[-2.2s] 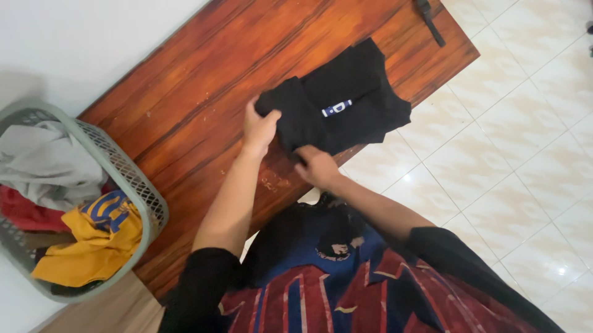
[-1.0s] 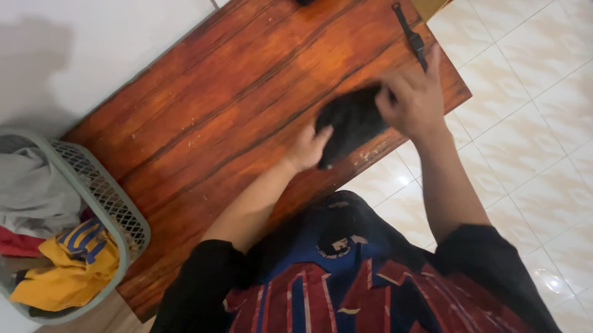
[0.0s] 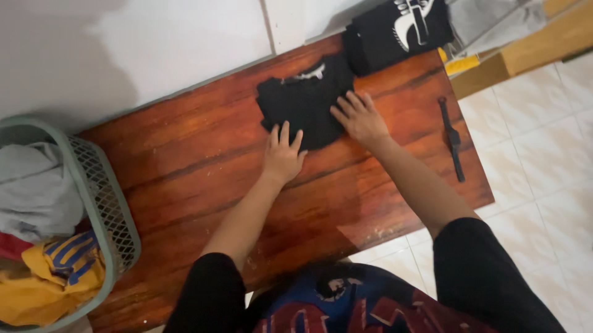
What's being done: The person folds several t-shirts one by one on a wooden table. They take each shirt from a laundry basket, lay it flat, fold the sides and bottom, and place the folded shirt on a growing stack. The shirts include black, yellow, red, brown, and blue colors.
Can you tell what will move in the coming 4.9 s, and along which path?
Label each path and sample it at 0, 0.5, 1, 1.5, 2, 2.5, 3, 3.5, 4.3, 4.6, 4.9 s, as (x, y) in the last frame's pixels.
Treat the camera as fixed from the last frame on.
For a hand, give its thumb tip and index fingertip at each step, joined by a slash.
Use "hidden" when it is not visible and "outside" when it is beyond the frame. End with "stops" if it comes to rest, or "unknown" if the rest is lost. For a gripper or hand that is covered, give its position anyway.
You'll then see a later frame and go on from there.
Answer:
yellow t-shirt with blue print: (51, 282) (51, 282) (51, 282) outside (246, 269) (258, 283) (295, 256) (269, 243) (310, 253) (344, 250) (369, 314)
left hand: (305, 152)/(301, 131) (286, 159)/(280, 127) (161, 274)/(141, 259) outside (217, 314)/(203, 289) (294, 290)/(300, 248) (255, 251)/(271, 243) (140, 230)/(170, 215) (254, 250)/(302, 234) (264, 304)/(273, 279) outside
right hand: (346, 121)/(333, 107) (336, 110)/(327, 87) (205, 251)/(182, 234) (136, 319)/(102, 296) (267, 237)/(273, 229) (281, 285)/(281, 257) (332, 269)/(330, 254) (377, 237)/(376, 232) (313, 257)/(307, 241) (406, 236)/(397, 218) (545, 278)/(531, 269)

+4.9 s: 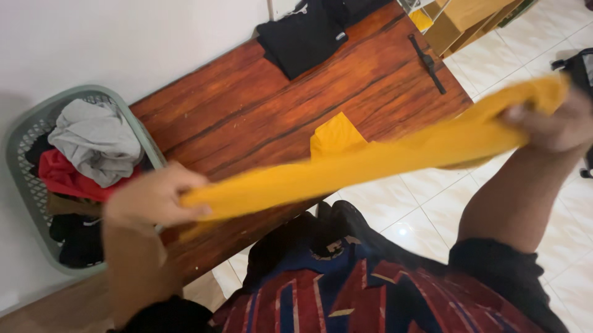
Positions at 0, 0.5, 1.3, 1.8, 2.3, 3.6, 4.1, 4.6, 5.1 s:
yellow t-shirt with blue print: (361, 165) (278, 119) (287, 123) (286, 135) (288, 142) (292, 132) (292, 131) (292, 122) (281, 116)
left hand: (212, 207)/(204, 201) (229, 131)/(215, 102) (248, 188)/(252, 182) (248, 219)/(251, 212) (227, 233)/(233, 230) (220, 209)/(217, 204) (221, 189)/(218, 182) (228, 155)/(208, 144) (334, 97)/(324, 89)
right hand: (499, 105)/(487, 100) (351, 75)/(356, 41) (376, 150)/(373, 157) (380, 176)/(373, 176) (403, 164)/(391, 167) (396, 123)/(401, 124) (380, 125)/(386, 109) (354, 123)/(366, 102) (344, 106)/(343, 96)

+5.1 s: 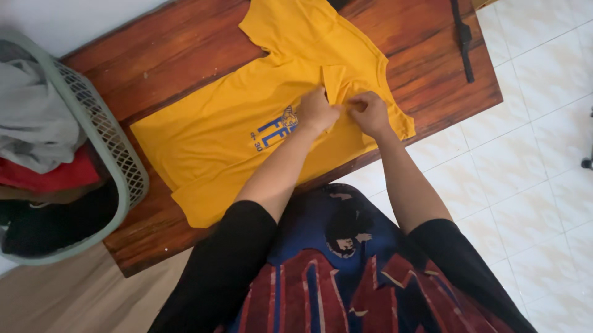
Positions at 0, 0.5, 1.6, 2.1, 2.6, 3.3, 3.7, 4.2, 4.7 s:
yellow t-shirt with blue print: (278, 120) (280, 118) (277, 113) (285, 141) (289, 155) (335, 134) (331, 134) (340, 125) (351, 116)
left hand: (342, 105)/(332, 92) (325, 148)/(336, 141) (174, 117)/(178, 109) (211, 197)/(210, 180) (201, 199)/(166, 194) (297, 158)/(290, 135) (262, 152)/(235, 135) (289, 157)/(288, 136) (288, 150)/(297, 133)
right hand: (352, 111)/(353, 99) (383, 128)/(367, 117) (333, 35)/(337, 15) (370, 94)/(371, 92) (378, 111)/(388, 101) (349, 142)/(348, 130) (322, 171)/(332, 148) (302, 168)/(300, 143) (331, 151)/(339, 122)

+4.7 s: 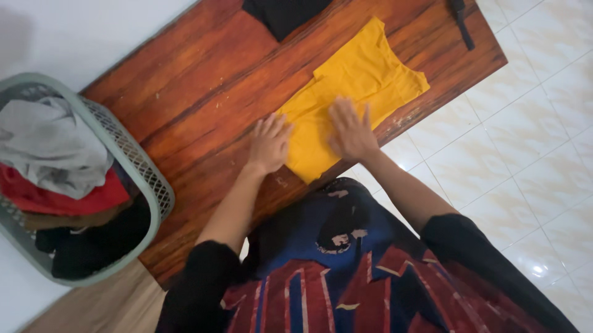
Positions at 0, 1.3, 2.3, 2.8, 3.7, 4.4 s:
yellow t-shirt with blue print: (343, 100) (369, 88) (359, 88) (331, 66) (320, 32) outside
left hand: (287, 142)/(293, 125) (355, 80)/(356, 57) (360, 128)/(372, 108) (315, 103)/(317, 94) (289, 47)/(285, 33) (277, 80)/(256, 65)
right hand: (328, 138)/(332, 107) (413, 80)/(427, 66) (394, 106)/(407, 89) (381, 104)/(356, 102) (353, 43)/(354, 2) (308, 86)/(317, 56)

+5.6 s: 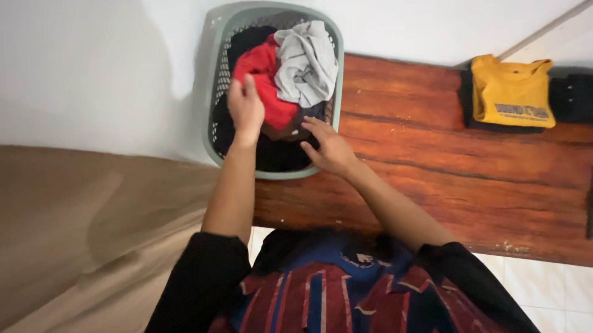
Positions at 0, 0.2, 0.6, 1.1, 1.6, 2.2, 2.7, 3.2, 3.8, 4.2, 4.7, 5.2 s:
grey shirt with red sleeves: (285, 72) (285, 46) (411, 121) (502, 179) (486, 201) (455, 192) (455, 214) (503, 232) (458, 225) (465, 219) (489, 210) (590, 138)
left hand: (250, 75)/(249, 79) (247, 55)/(263, 42) (460, 279)/(452, 256) (429, 146)/(438, 131) (439, 148)/(442, 128) (502, 150)/(500, 167) (513, 194)/(533, 180) (425, 182)/(430, 174) (421, 163)/(425, 157) (400, 153)/(395, 150) (423, 143)/(421, 135) (485, 45)/(521, 27)
right hand: (305, 145)/(305, 124) (317, 136)/(325, 105) (436, 161)/(437, 128) outside outside (541, 272)/(556, 237) (494, 225)/(481, 212) outside (520, 269)/(503, 244) outside/(582, 232) outside outside

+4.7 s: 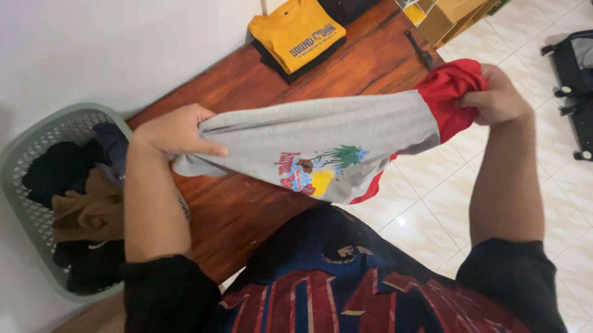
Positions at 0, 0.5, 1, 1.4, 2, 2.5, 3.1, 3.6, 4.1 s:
grey shirt with red sleeves: (329, 141) (323, 41) (291, 102) (288, 119) (295, 116) (292, 109) (304, 131) (301, 137) (298, 136)
left hand: (227, 143)/(227, 134) (172, 46)/(173, 15) (242, 169)/(250, 157) (239, 192)/(241, 190) (215, 176)/(215, 174) (211, 144)/(206, 143) (213, 166)/(200, 152) (310, 119)/(307, 95) (293, 169)/(292, 167)
right hand: (454, 100)/(442, 75) (532, 22)/outside (393, 154)/(385, 148) (374, 176)/(369, 163) (405, 138)/(397, 130) (396, 116)/(395, 123) (395, 154)/(406, 149) (390, 135)/(391, 137) (387, 167)/(384, 155)

